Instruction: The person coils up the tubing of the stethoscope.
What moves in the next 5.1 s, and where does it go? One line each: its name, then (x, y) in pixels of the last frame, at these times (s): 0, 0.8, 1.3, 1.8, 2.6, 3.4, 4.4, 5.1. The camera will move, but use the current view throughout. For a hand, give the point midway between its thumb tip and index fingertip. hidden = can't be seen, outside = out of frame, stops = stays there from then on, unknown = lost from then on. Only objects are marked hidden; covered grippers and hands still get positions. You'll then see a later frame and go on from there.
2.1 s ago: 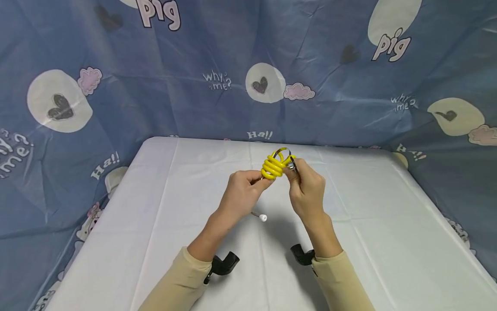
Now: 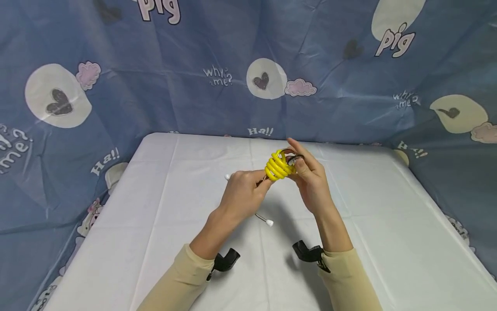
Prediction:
yellow stethoscope: (277, 168) (279, 171) (280, 173) (280, 176) (280, 174) (282, 175) stops
right hand: (287, 149) (282, 155) (281, 158) (281, 160) (278, 160) (283, 164) (285, 164) (285, 170)

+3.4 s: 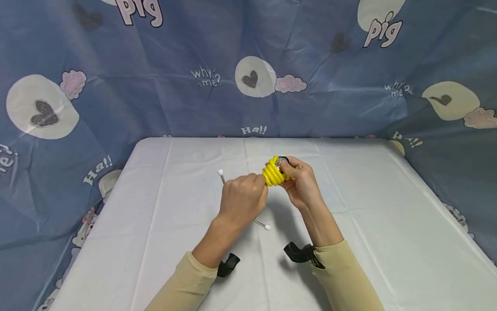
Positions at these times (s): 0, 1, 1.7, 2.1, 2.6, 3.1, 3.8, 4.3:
right hand: (274, 163) (276, 162) (277, 168) (277, 174) (279, 172) (280, 172) (280, 174) (275, 172)

